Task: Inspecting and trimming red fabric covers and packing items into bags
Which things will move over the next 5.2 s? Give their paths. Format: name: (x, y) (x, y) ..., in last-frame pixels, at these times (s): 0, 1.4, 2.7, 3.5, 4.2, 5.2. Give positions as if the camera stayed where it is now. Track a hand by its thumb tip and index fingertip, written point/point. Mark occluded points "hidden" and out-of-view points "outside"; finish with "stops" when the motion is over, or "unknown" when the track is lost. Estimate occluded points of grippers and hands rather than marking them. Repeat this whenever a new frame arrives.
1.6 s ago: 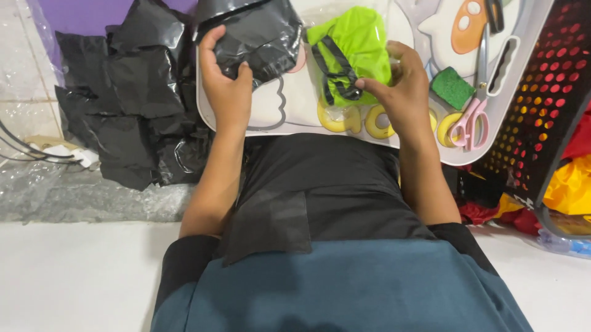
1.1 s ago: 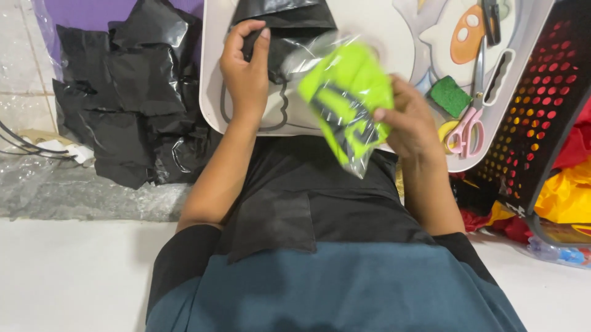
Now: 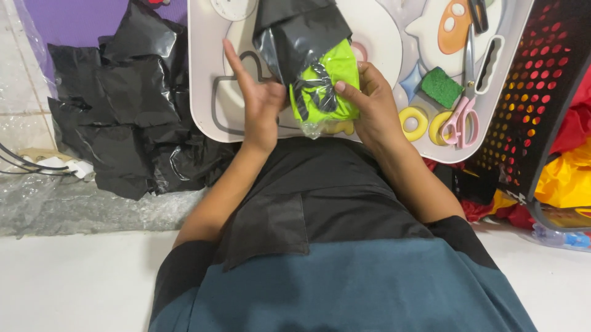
black plastic mailer bag: (297, 32) (287, 35) (287, 59) (283, 56) (288, 52) (288, 53)
left hand: (281, 83)/(228, 44) (339, 94)/(327, 68) (276, 89)/(287, 90) (269, 98)/(267, 88) (257, 72)/(260, 76) (256, 63)/(250, 55)
right hand: (340, 89)/(341, 71) (343, 54)/(344, 52) (349, 78)/(329, 49) (333, 70)/(328, 67) (330, 50)/(336, 60) (332, 47)/(333, 27)

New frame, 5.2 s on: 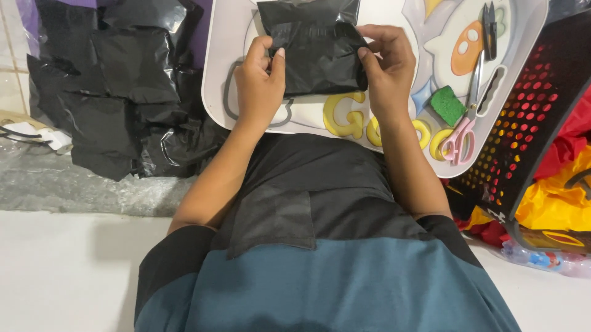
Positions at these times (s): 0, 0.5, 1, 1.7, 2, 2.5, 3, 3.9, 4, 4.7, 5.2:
black plastic mailer bag: (316, 51) (316, 54) (313, 50) (308, 40) (320, 35) (319, 27) (318, 33) (324, 50) (324, 52) (346, 83) (339, 76)
left hand: (279, 55)/(275, 45) (279, 57)/(275, 46) (275, 57)/(271, 47) (294, 72)/(293, 36) (333, 51)/(328, 7) (330, 59)/(326, 11) (330, 63)/(325, 15) (323, 60)/(329, 22) (326, 61)/(330, 24) (321, 78)/(319, 35) (323, 61)/(300, 12)
right hand: (360, 54)/(367, 34) (357, 55)/(354, 45) (353, 49)/(360, 55) (324, 95)/(312, 58) (341, 90)/(328, 54) (301, 74)/(321, 16) (304, 74)/(325, 13) (349, 99)/(335, 69) (349, 95)/(333, 76) (386, 53)/(382, 49) (378, 60)/(413, 32)

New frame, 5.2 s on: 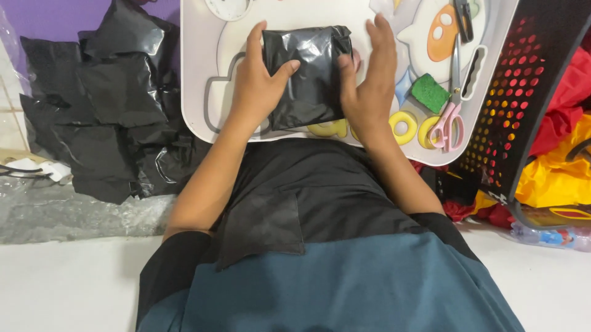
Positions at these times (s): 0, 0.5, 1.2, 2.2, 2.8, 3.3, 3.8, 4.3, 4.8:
black plastic mailer bag: (307, 77) (306, 70) (303, 71) (302, 70) (300, 66) (291, 72) (298, 72) (159, 94) (145, 150)
left hand: (292, 66)/(261, 23) (326, 73)/(316, 25) (309, 66)/(292, 27) (315, 71)/(287, 29) (312, 70)/(287, 28) (272, 67)/(241, 35) (291, 82)/(268, 42) (124, 115)/(99, 94) (126, 171)/(104, 162)
right hand: (342, 57)/(369, 25) (297, 77)/(305, 35) (299, 71)/(306, 35) (294, 77)/(304, 38) (293, 75)/(304, 38) (294, 76)/(304, 38) (306, 76)/(314, 40) (331, 73)/(342, 38) (328, 84)/(337, 60)

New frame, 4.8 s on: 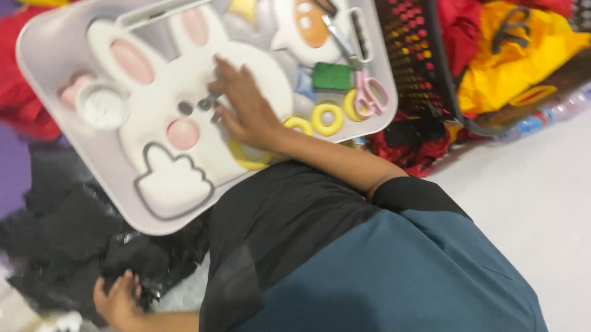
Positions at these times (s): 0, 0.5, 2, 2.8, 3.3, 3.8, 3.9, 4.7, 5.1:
red fabric cover with black elastic: hidden hidden hidden hidden (158, 38) (163, 46) (164, 48) (125, 57) (131, 40)
left hand: (123, 276)/(101, 279) (30, 138)/(12, 125) (101, 49)/(81, 14) (98, 52)/(75, 24) (118, 50)/(41, 6) (118, 78)/(62, 17) (113, 73)/(60, 22) (49, 80)/outside (189, 115)/(155, 105)

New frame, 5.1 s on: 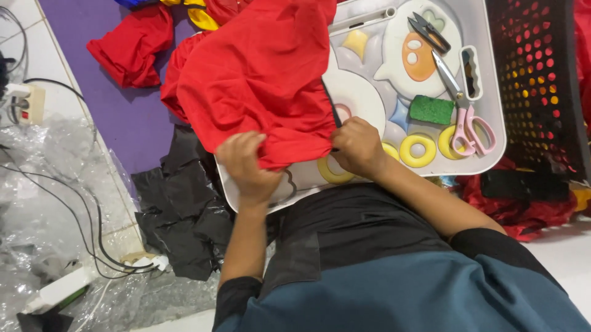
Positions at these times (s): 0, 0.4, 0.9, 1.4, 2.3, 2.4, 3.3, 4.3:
red fabric cover with black elastic: (263, 83) (266, 93) (241, 121) (216, 156) (290, 106) (292, 101) (278, 153) (269, 131)
left hand: (290, 142)/(268, 133) (183, 171)/(168, 172) (166, 165)/(147, 152) (154, 165)/(146, 150) (214, 148)/(184, 111) (261, 147)/(240, 114) (164, 222)/(107, 235) (133, 166)/(111, 144)
right hand: (322, 142)/(333, 145) (375, 105)/(373, 118) (344, 129)/(328, 126) (374, 139)/(407, 125) (368, 99)/(362, 93) (357, 107)/(351, 102) (373, 141)/(418, 127) (368, 83)/(358, 67)

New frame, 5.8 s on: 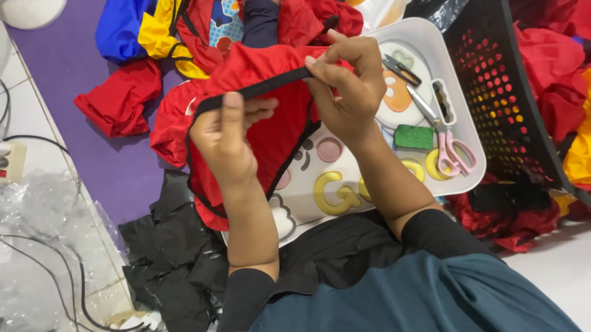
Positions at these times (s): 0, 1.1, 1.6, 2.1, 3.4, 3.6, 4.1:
red fabric cover with black elastic: (268, 115) (260, 124) (270, 119) (271, 109) (270, 118) (269, 115) (272, 114)
left hand: (231, 97)/(247, 100) (228, 118)/(238, 119) (263, 111)/(256, 100) (242, 125)/(241, 137) (239, 117)/(227, 110) (227, 121)/(235, 124) (228, 127)/(233, 125)
right hand: (304, 66)/(312, 71) (323, 81)/(313, 79) (295, 102)/(297, 80) (329, 72)/(340, 91) (317, 82)/(318, 78) (344, 74)/(344, 71) (341, 58)/(341, 56)

